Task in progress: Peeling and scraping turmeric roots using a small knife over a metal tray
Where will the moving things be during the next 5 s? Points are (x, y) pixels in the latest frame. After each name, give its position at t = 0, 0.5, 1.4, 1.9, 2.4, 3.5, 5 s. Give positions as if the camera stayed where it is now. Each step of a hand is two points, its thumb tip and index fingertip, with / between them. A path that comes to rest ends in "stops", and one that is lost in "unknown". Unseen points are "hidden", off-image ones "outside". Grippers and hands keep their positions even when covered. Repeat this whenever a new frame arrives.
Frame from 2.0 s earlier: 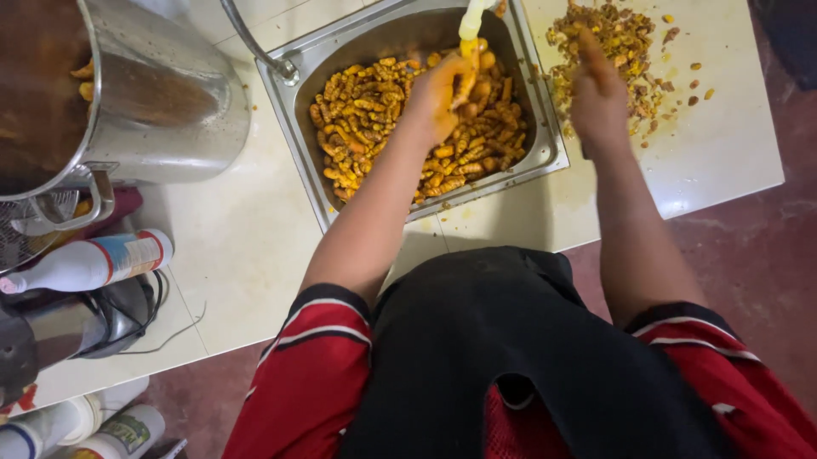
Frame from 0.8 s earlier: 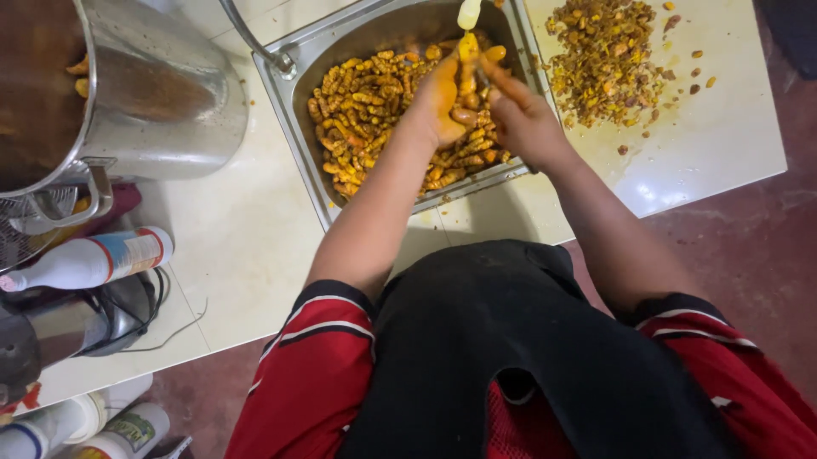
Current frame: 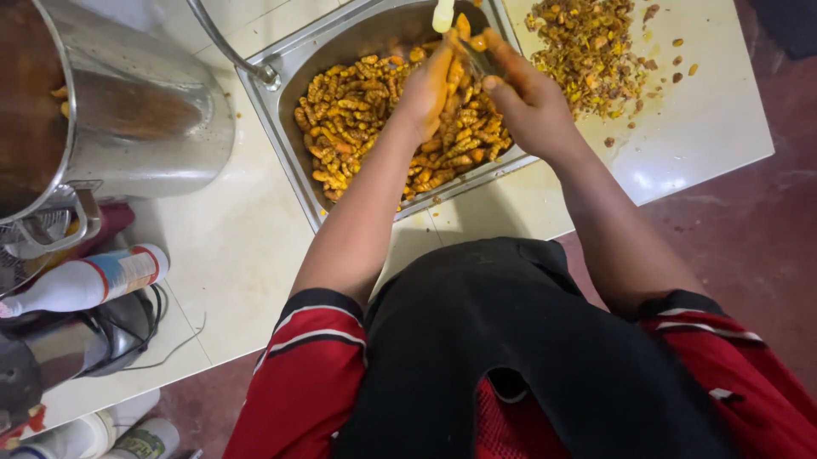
small knife: (483, 66) (468, 74) (451, 87) (491, 85) (443, 104) (551, 66) (440, 121)
knobby turmeric root: (457, 64) (456, 74) (445, 61) (440, 71) (436, 74) (428, 74) (436, 65)
left hand: (451, 32)/(469, 63) (450, 54)/(476, 65) (431, 41)/(444, 34) (424, 47)/(447, 54) (419, 40)/(440, 57) (393, 43)/(436, 35) (426, 31)/(461, 40)
right hand: (490, 83)/(492, 34) (476, 94)/(469, 58) (462, 106)/(456, 65) (492, 94)/(491, 45) (459, 119)/(449, 75) (546, 76)/(582, 28) (453, 137)/(443, 102)

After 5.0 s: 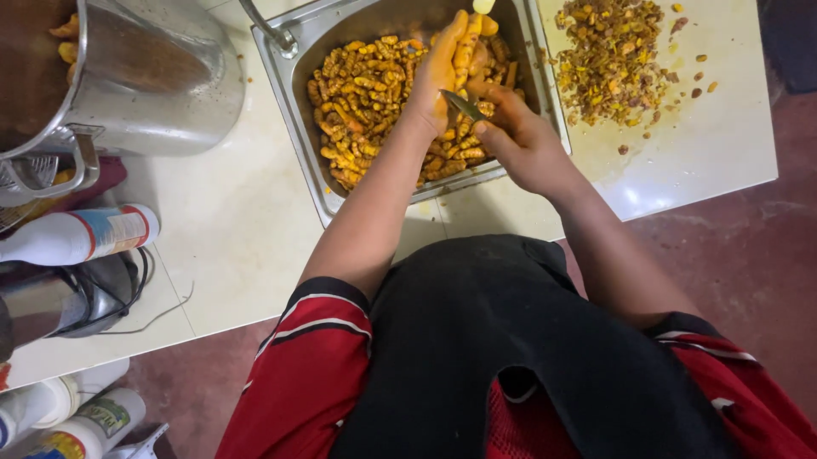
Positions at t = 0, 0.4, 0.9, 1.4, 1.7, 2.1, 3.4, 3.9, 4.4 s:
small knife: (467, 108) (468, 111) (469, 113) (476, 112) (482, 96) (481, 90) (552, 132) stops
knobby turmeric root: (467, 51) (469, 64) (468, 73) (466, 79) (467, 94) (469, 98) hidden hidden hidden
left hand: (462, 14)/(496, 29) (467, 39)/(491, 41) (462, 52)/(485, 44) (457, 57)/(474, 64) (463, 62)/(482, 67) (466, 68)/(467, 89) unknown
right hand: (479, 127)/(472, 90) (479, 129)/(468, 104) (480, 133)/(471, 96) (482, 127)/(473, 90) (490, 112)/(486, 70) (489, 110)/(486, 72) (551, 103)/(553, 86) (561, 96)/(557, 85) (556, 95)/(551, 85)

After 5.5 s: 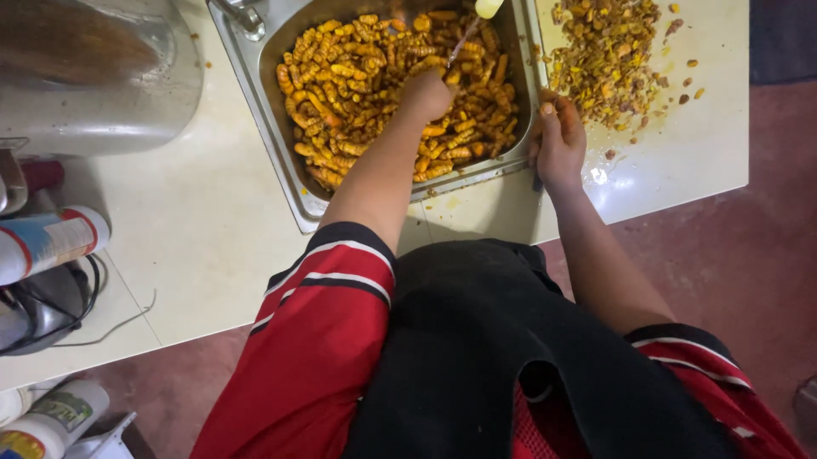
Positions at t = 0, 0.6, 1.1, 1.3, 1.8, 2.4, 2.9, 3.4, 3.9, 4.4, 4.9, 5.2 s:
small knife: (537, 140) (540, 147) (501, 87) (473, 92) (477, 105) (579, 92) (489, 111) (563, 90) (474, 123) (512, 116) (479, 126) (470, 132)
thick turmeric root: (449, 79) (464, 47) (459, 66) (456, 75) (457, 96) (468, 93) (460, 110) (465, 115) (457, 120) (468, 108) (464, 103) (460, 109)
left hand: (460, 89)/(445, 76) (472, 15)/(482, 38) (454, 53)/(473, 43) (459, 66)/(473, 56) (460, 88)/(469, 99) (465, 107)/(464, 70) (473, 127)/(469, 88) (485, 149)/(467, 82) (468, 152)/(466, 111) (480, 153)/(460, 77) (475, 143)/(460, 75) (473, 146)/(459, 80)
right hand: (549, 108)/(539, 99) (551, 110)/(542, 101) (513, 111)/(516, 60) (484, 115)/(493, 61) (487, 130)/(488, 82) (572, 105)/(587, 47) (498, 134)/(500, 83) (559, 100)/(578, 44) (487, 146)/(481, 102) (518, 123)/(510, 80) (495, 143)/(487, 96) (482, 151)/(475, 108)

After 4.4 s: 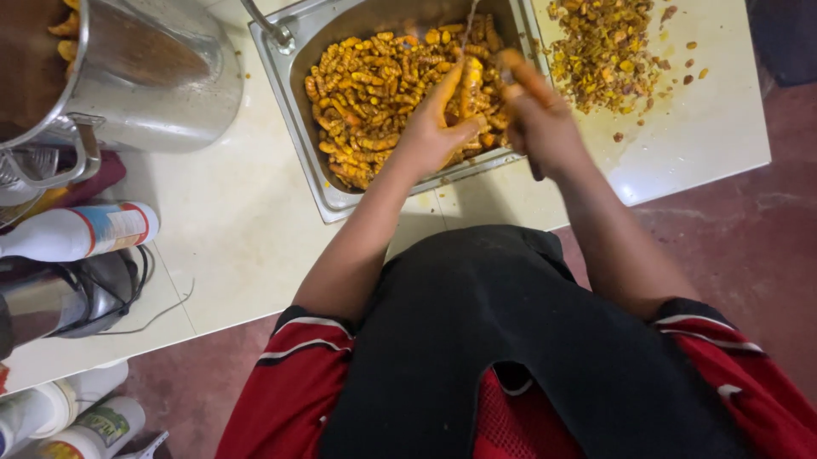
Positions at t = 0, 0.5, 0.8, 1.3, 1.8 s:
small knife: (511, 89) (479, 98) (472, 104) (566, 68) (470, 108)
left hand: (483, 126)/(461, 59) (477, 117)/(461, 58) (476, 120)/(462, 63) (471, 126)/(452, 66) (470, 112)/(453, 69)
right hand: (516, 93)/(507, 57) (495, 111)/(486, 70) (483, 120)/(475, 82) (567, 81)/(571, 28) (482, 127)/(475, 87)

